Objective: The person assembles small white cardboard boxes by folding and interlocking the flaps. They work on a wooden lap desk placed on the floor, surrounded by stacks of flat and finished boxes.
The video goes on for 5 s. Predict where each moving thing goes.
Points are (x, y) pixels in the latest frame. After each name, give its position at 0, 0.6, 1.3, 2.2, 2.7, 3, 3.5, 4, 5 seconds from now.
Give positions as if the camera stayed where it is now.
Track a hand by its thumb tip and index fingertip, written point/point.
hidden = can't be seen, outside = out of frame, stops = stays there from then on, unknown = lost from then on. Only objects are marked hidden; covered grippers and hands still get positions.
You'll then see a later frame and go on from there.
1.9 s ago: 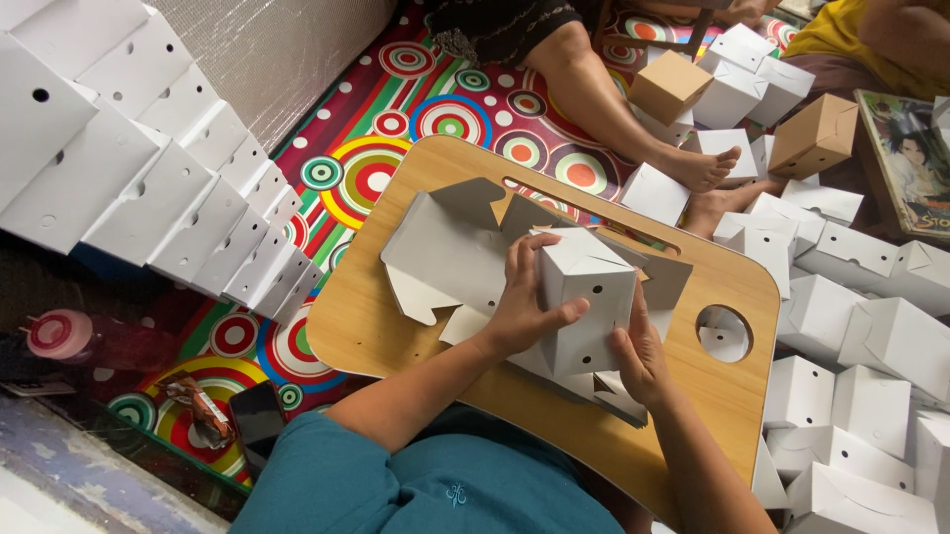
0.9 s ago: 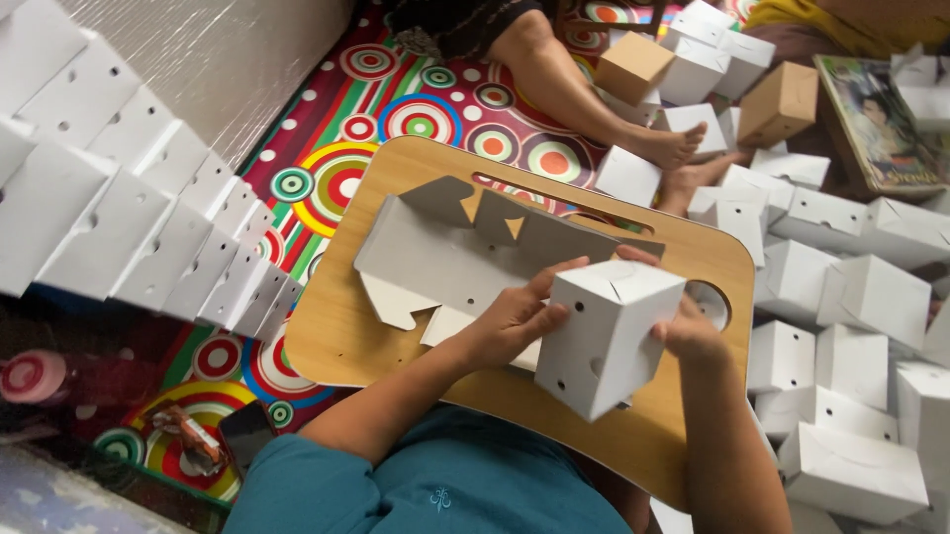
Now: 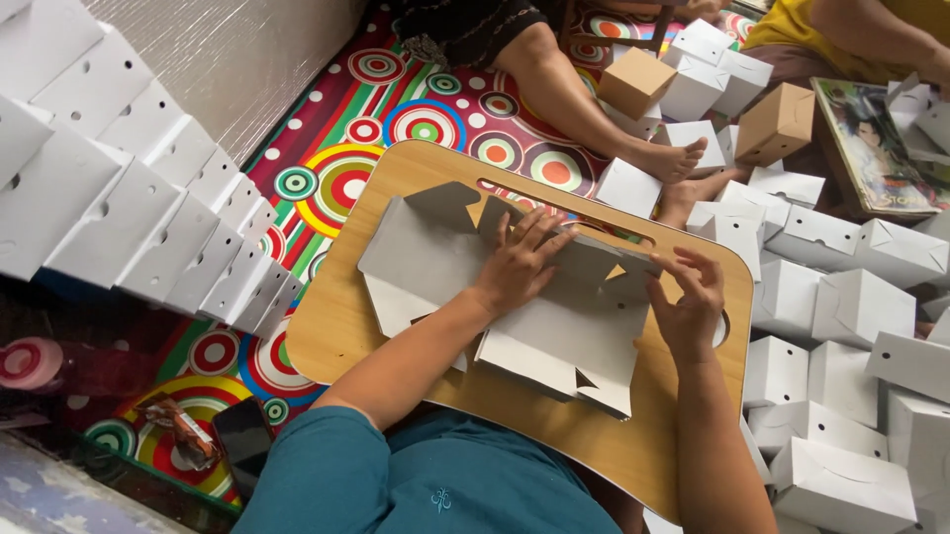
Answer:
white cardboard box: (546, 304) (507, 313) (482, 311) (470, 276) (504, 266) (515, 263) (528, 275) (555, 258) (567, 265)
left hand: (558, 267)/(576, 232) (555, 264)/(563, 269) (554, 255)/(565, 249) (519, 313)/(518, 293) (525, 270)/(527, 260) (531, 281)/(541, 286) (537, 280)/(530, 261) (557, 253)/(545, 233) (570, 283)/(598, 282)
right hand: (649, 279)/(655, 254) (620, 279)/(617, 277) (594, 288)/(588, 268) (620, 275)/(618, 269) (641, 270)/(645, 274) (600, 273)/(604, 274) (575, 293)/(579, 288) (617, 278)/(614, 283) (597, 291)/(593, 293)

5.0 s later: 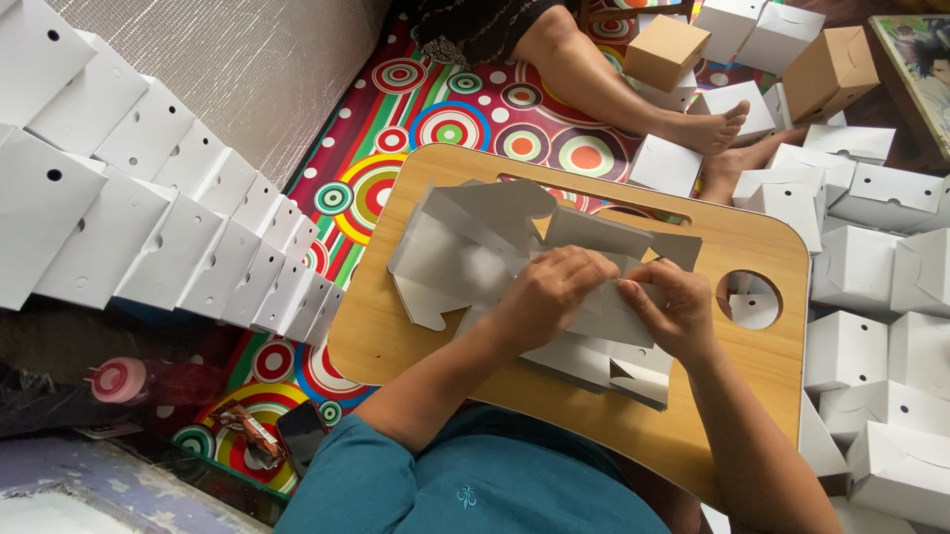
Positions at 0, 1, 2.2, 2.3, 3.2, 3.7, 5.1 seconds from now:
white cardboard box: (579, 260) (580, 258) (595, 263) (597, 265) (580, 277) (588, 270) (600, 275)
left hand: (591, 276)/(618, 273) (538, 298)/(519, 268) (612, 282)/(603, 246) (611, 286)/(607, 248) (546, 326)/(542, 303) (586, 333)/(578, 267) (582, 352)/(598, 250)
right hand: (624, 281)/(620, 283) (633, 268)/(654, 267) (638, 269)/(632, 277) (635, 272)/(631, 282) (621, 338)/(648, 249) (629, 302)/(618, 247) (680, 309)/(652, 231)

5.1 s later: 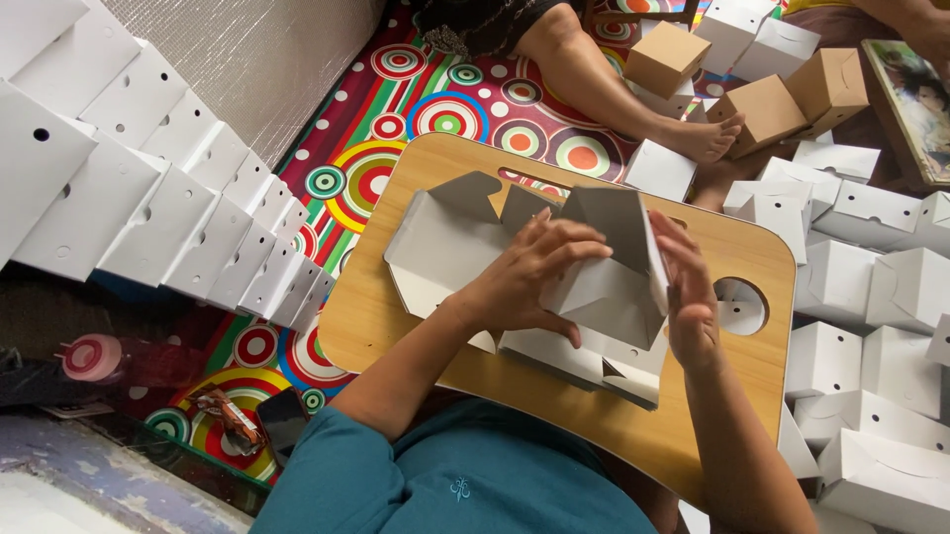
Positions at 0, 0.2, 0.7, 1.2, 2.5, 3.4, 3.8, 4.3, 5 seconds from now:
white cardboard box: (609, 274) (609, 273) (610, 279) (600, 282) (589, 282) (580, 287) (585, 294) (579, 296) (610, 315)
left hand: (585, 350)/(607, 250) (598, 328)/(612, 232) (602, 297)/(578, 210) (597, 360)/(599, 295) (591, 358)/(571, 269) (577, 320)/(551, 235) (581, 282)/(552, 228) (559, 246)/(554, 231) (586, 338)/(566, 246)
right hand: (688, 312)/(663, 234) (636, 277)/(651, 226) (638, 283)/(631, 254) (670, 298)/(646, 224) (658, 287)/(615, 288) (616, 310)/(605, 258) (657, 323)/(647, 239) (639, 315)/(615, 233) (644, 274)/(631, 238)

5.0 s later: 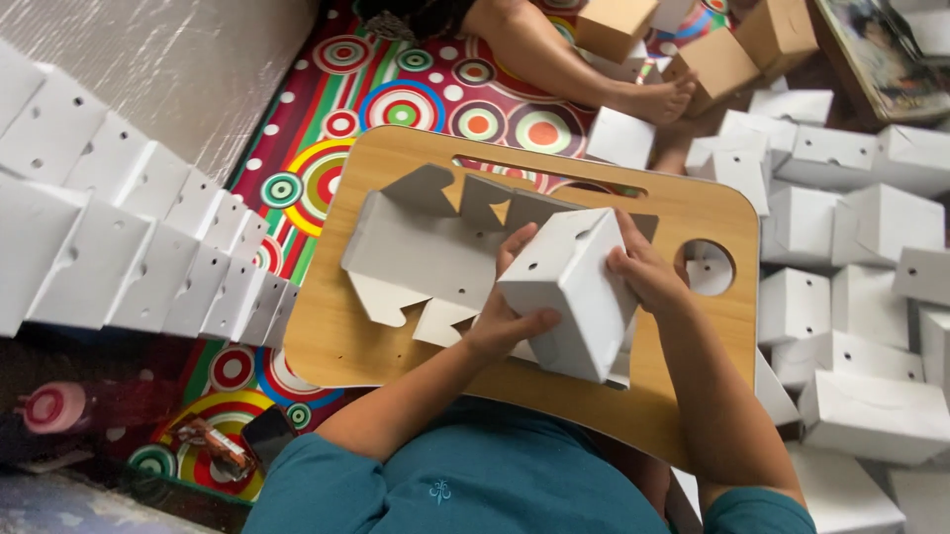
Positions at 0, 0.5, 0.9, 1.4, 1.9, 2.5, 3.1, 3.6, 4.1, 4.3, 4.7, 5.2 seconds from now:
white cardboard box: (576, 294) outside outside hidden hidden hidden hidden hidden hidden hidden hidden hidden
white cardboard box: (460, 270) (460, 270) (532, 274) (534, 284) (497, 281) (465, 278) (497, 276) (501, 273) (508, 275) (501, 269) (523, 276) (502, 236)
left hand: (551, 322)/(522, 229) (561, 253)/(566, 218) (553, 232)/(554, 184) (532, 239)/(552, 208) (538, 239)/(532, 240) (510, 224)/(530, 227) (528, 240)/(544, 239) (526, 236)/(538, 234) (528, 234)/(542, 230) (524, 230)/(549, 211) (542, 252)/(569, 217) (508, 268)/(514, 269)
right hand: (605, 247)/(591, 211) outside outside (621, 234)/(626, 200) (621, 229)/(620, 215) (630, 247)/(614, 229) (601, 246)/(593, 240) (603, 224)/(597, 217) (581, 220)/(572, 185) (576, 348)/(563, 317) (566, 333)/(565, 329) (641, 276)/(639, 278)

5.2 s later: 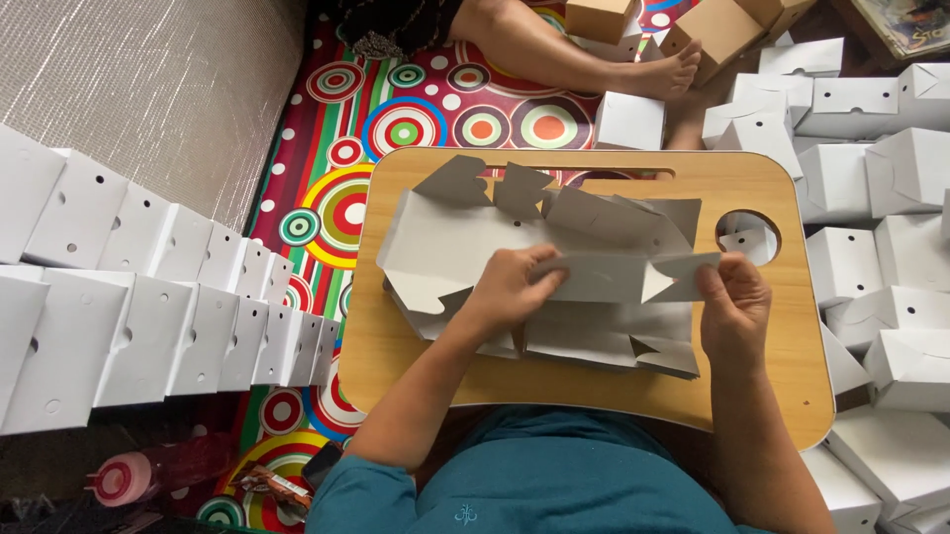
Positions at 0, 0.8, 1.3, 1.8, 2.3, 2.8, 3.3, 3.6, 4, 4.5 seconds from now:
white cardboard box: (557, 252) (571, 255) (579, 249) (600, 247) (607, 261) (607, 261) (605, 281) (608, 272) stops
left hand: (559, 280)/(566, 281) (585, 320)/(574, 264) (594, 269)/(568, 266) (625, 298)/(625, 281) (604, 302)/(623, 276) (618, 345)/(630, 287) (554, 359)/(528, 271) (594, 344)/(548, 231) (578, 305)/(590, 261) (571, 288)/(576, 240)
right hand: (698, 269)/(696, 272) (634, 301)/(638, 288) (647, 284)/(646, 282) (634, 300)/(627, 297) (636, 303)/(631, 304) (633, 322)/(633, 314) (618, 373)/(662, 260) (606, 335)/(633, 245) (636, 285)/(667, 247) (653, 308)/(642, 307)

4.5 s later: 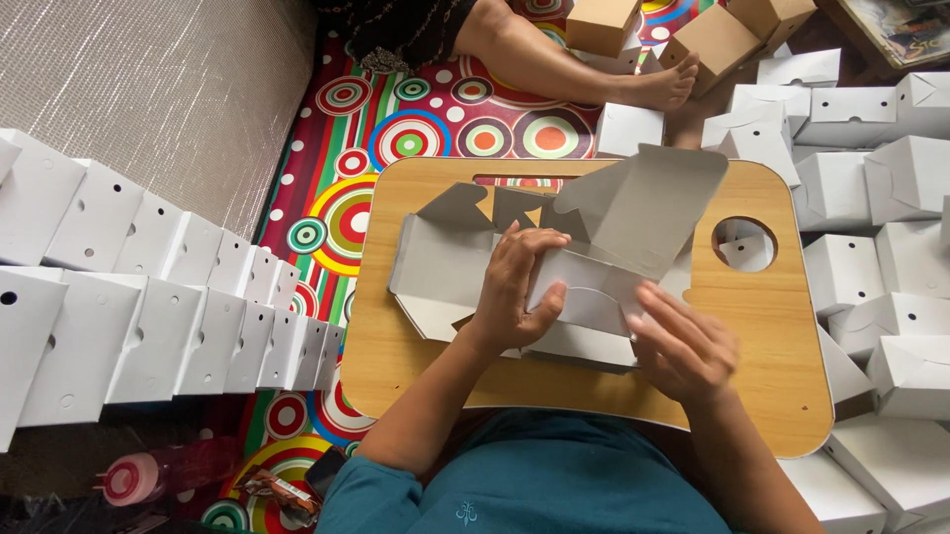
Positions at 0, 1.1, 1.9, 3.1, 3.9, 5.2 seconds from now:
white cardboard box: (601, 279) (617, 302) (598, 308) (604, 288) (601, 288) (595, 297)
left hand: (564, 294)/(568, 247) (630, 374)/(602, 285) (598, 337)/(564, 239) (607, 362)/(584, 279) (604, 363)/(583, 273) (601, 370)/(584, 281)
right hand: (644, 313)/(632, 312) (675, 312)/(664, 252) (654, 356)/(653, 278) (677, 286)/(635, 281) (658, 301)/(618, 302) (670, 295)/(623, 296)

